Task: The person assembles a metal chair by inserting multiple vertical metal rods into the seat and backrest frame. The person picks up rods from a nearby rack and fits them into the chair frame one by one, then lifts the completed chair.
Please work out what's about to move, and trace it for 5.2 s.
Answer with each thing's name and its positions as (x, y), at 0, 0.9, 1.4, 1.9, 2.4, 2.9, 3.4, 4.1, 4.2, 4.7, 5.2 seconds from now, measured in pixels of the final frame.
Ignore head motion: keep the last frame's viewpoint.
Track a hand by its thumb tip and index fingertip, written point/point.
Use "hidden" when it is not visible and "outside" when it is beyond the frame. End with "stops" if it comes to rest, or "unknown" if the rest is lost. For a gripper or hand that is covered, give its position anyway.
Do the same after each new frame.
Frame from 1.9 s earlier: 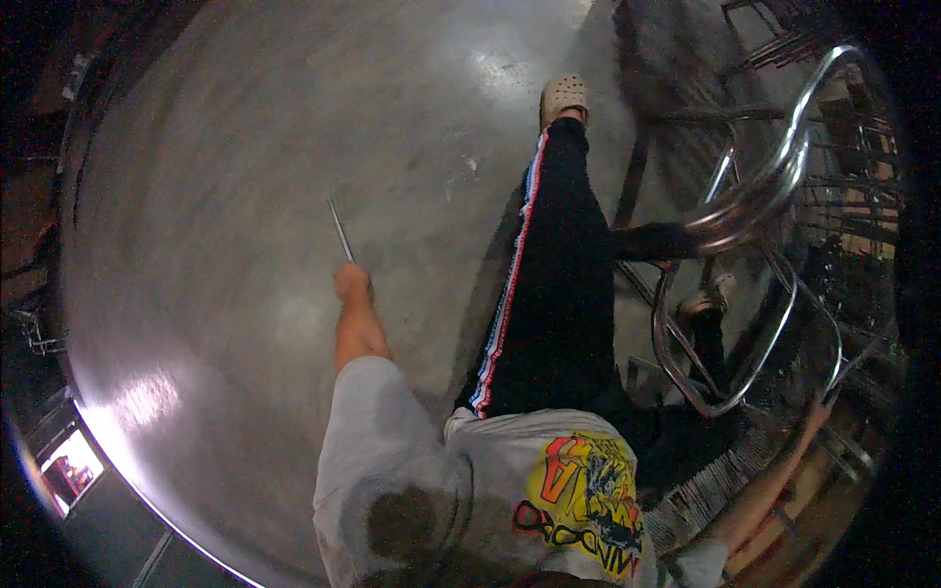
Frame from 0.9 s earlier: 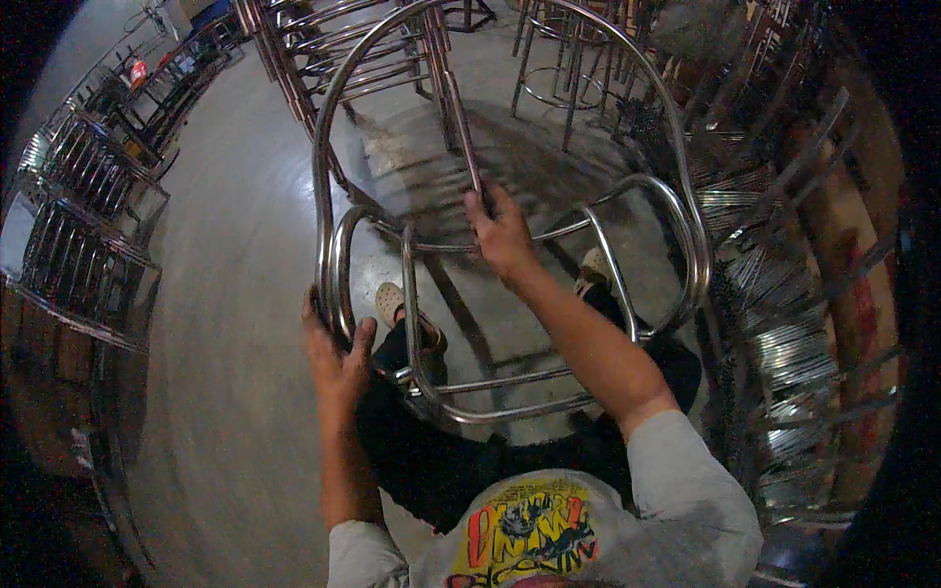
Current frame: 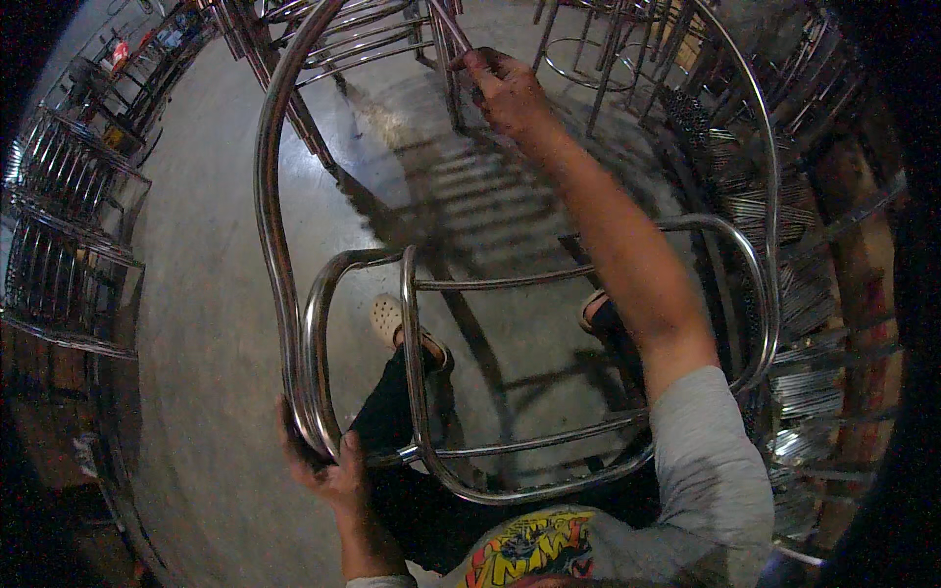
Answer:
chrome tubular chair frame: (515, 281) (500, 269) (501, 275) (510, 275) (507, 277) (501, 273) (491, 276) (508, 282) (508, 279) (498, 269) (512, 278)
short straight metal rod tool: (453, 29) (426, 23) (403, 17) (413, 12) (391, 21) (428, 15) (375, 28) (383, 36) (390, 24) (369, 31) (375, 27)
right hand: (466, 56)/(457, 69) (420, 30)/(432, 63) (404, 40)/(401, 86) (427, 57)/(446, 79) (419, 38)/(436, 77) (413, 30)/(430, 63) (373, 44)/(379, 87) (399, 63)/(430, 90) (409, 51)/(439, 86) (377, 52)/(388, 88) (373, 66)/(379, 106)

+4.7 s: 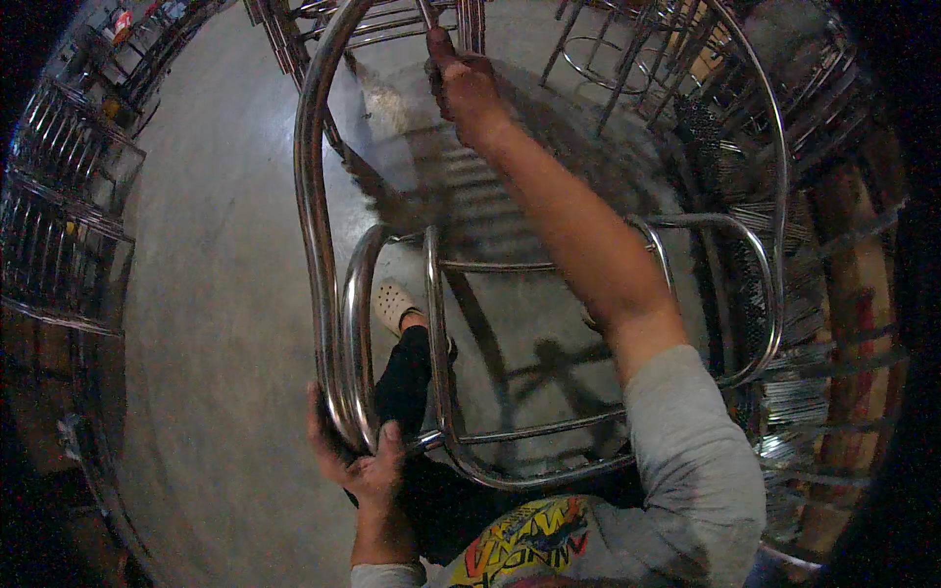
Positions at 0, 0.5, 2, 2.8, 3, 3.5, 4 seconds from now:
chrome tubular chair frame: (529, 268) (553, 288) (614, 278) (629, 257) (628, 259) (611, 274) (613, 273)
short straight metal rod tool: (428, 15) (440, 11) (674, 59) (693, 70) (695, 72) (667, 61) (656, 37)
left hand: (391, 421)/(309, 391) (396, 427)/(322, 397) (654, 94)/(640, 81) (692, 91)/(680, 122) (698, 98)/(688, 128) (661, 91)/(642, 111) (645, 58)/(621, 73)
right hand: (436, 37)/(438, 76) (435, 51)/(431, 93) (752, 192)/(769, 174) (754, 181)/(770, 163) (753, 182)/(766, 162) (756, 186)/(773, 170) (753, 187)/(764, 169)

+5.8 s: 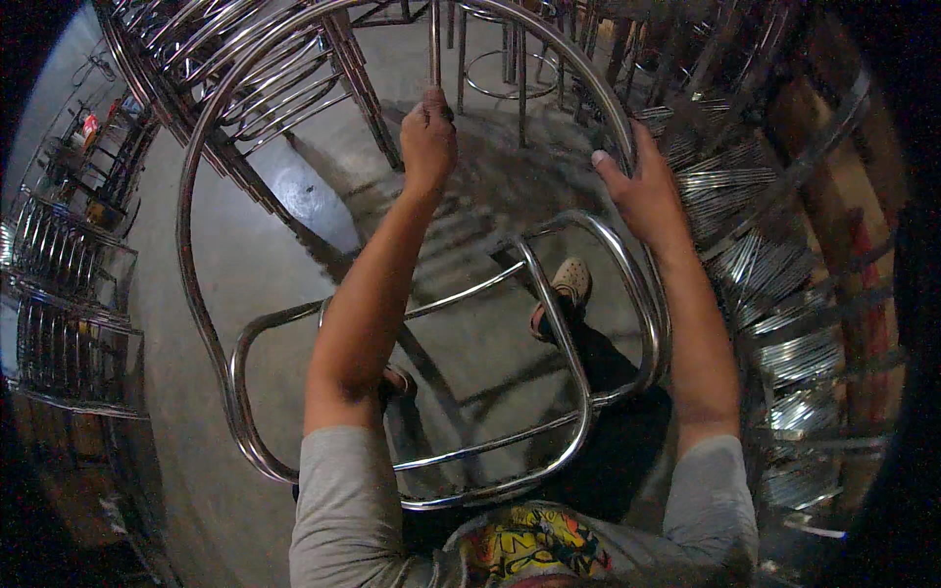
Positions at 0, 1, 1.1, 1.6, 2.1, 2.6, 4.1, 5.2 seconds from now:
chrome tubular chair frame: (429, 309) (412, 301) (418, 302) (424, 287) (428, 336) (412, 362) (411, 254) (430, 276)
short straight metal rod tool: (435, 53) (406, 39) (431, 41) (452, 26) (246, 361) hidden hidden hidden
left hand: (430, 91)/(442, 125) (406, 66)/(411, 96) (427, 66)/(435, 100) (453, 52)/(477, 87) (315, 431)/(309, 417) (384, 507)/(385, 508) (289, 344)/(258, 346) (321, 370)/(265, 326)
right hand: (596, 152)/(630, 119) (582, 156)/(622, 116) (584, 157)/(625, 118) (590, 142)/(623, 110) (618, 209)/(648, 172) (633, 376)/(633, 349) (616, 138)/(626, 129) unknown

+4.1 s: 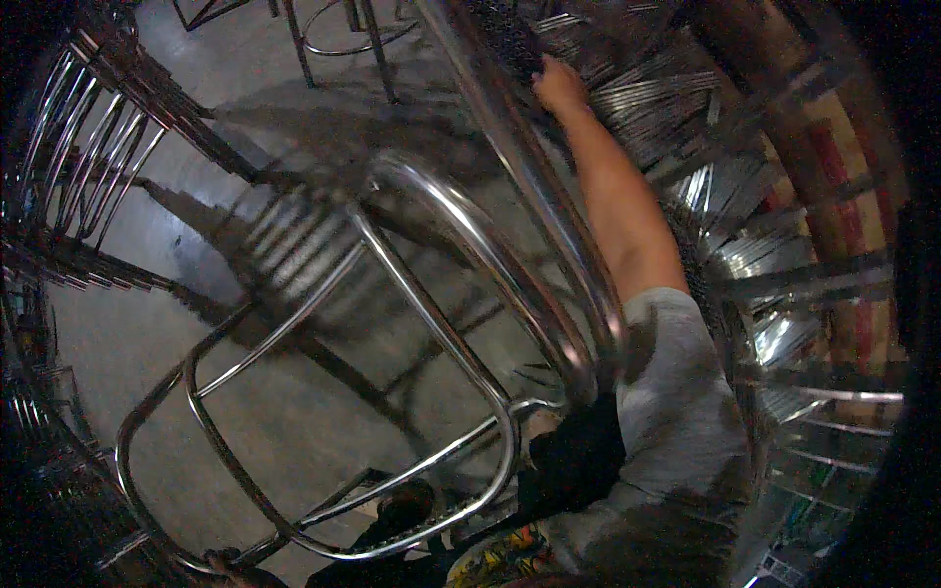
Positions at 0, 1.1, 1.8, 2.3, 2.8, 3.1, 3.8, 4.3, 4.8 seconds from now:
chrome tubular chair frame: (294, 320) outside (265, 453) (246, 474) (250, 483) (253, 476) (253, 505) (187, 518) (189, 562)
long bent chrome rod: hidden hidden (325, 582) (257, 583) (256, 544) (262, 501) (255, 415) (226, 483) outside
left hand: (213, 501)/(191, 503) outside (254, 463)/(260, 433) (395, 551)/(374, 538) (394, 554)/(380, 545) (391, 550)/(380, 543) (393, 559)/(377, 548) outside outside

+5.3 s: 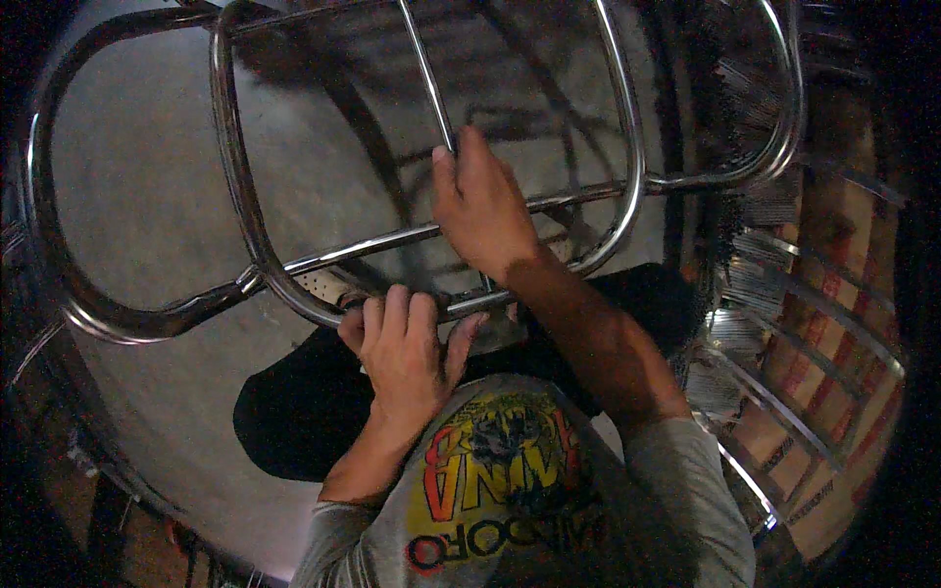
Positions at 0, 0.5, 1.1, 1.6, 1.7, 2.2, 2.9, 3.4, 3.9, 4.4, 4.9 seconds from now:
chrome tubular chair frame: (412, 29) (496, 14) (571, 9) (625, 32) (627, 29) (523, 5) (386, 128) (396, 108) (370, 159) (364, 165) (364, 165)
long bent chrome rod: (419, 51) (512, 35) (672, 46) (672, 46) (672, 46) (672, 46) (672, 46) outside (196, 413) hidden hidden
long bent chrome rod: hidden hidden hidden hidden hidden hidden hidden (656, 0) hidden (418, 511) (385, 314)
left hand: (468, 319)/(430, 307) (522, 261)/(493, 246) (527, 255)/(487, 190) (558, 234)/(560, 197) (562, 213)/(578, 191) (501, 238)/(493, 201) (414, 327)/(377, 306) (468, 201)/(437, 199) (415, 283)/(413, 291) (219, 391)/(287, 377) (330, 331)/(280, 283)
right hand: (438, 156)/(457, 147) (512, 125)/(531, 122) (623, 240)/(629, 216) (699, 245)/(703, 220) (700, 227)/(705, 205) (659, 178)/(656, 172) (629, 46)/(629, 41) (764, 2)/(746, 3) unknown

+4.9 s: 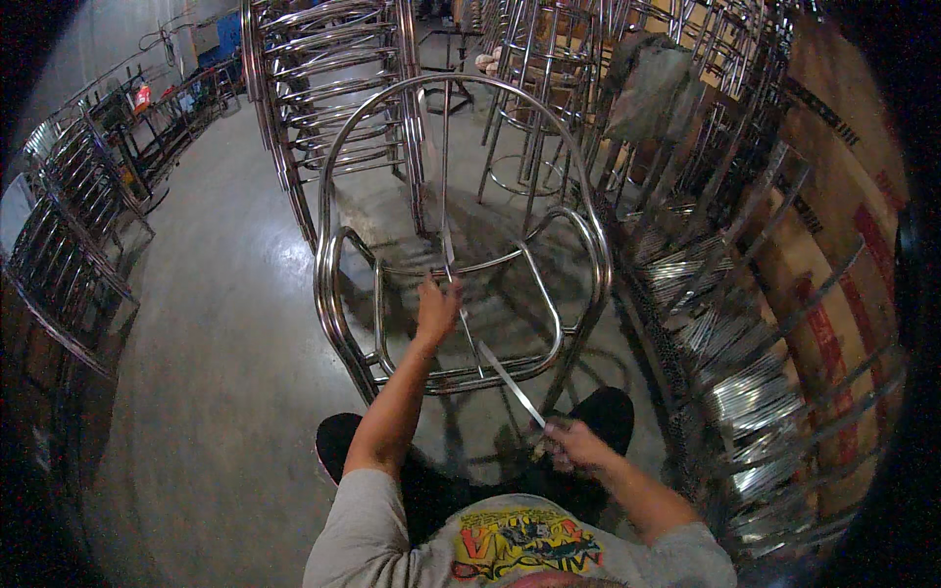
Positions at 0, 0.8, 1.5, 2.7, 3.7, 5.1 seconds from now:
chrome tubular chair frame: (459, 269) (459, 269) (459, 269) (459, 269) (502, 262) (502, 246)
long bent chrome rod: (444, 220) (425, 243) (404, 255) (417, 250) (464, 265) (464, 265)
long bent chrome rod: (463, 309) (478, 261) (448, 256) (433, 248) (473, 268) (473, 268)
left hand: (456, 281)/(434, 270) (473, 332)/(457, 303) (436, 320)/(426, 303) (440, 315)/(426, 297) (524, 339)/(506, 322) (529, 320)/(519, 306)
right hand: (545, 423)/(543, 436) (519, 342)/(522, 348) (444, 313)/(456, 320) (441, 312)/(447, 316) (655, 244)/(647, 251) (689, 148)/(680, 142)

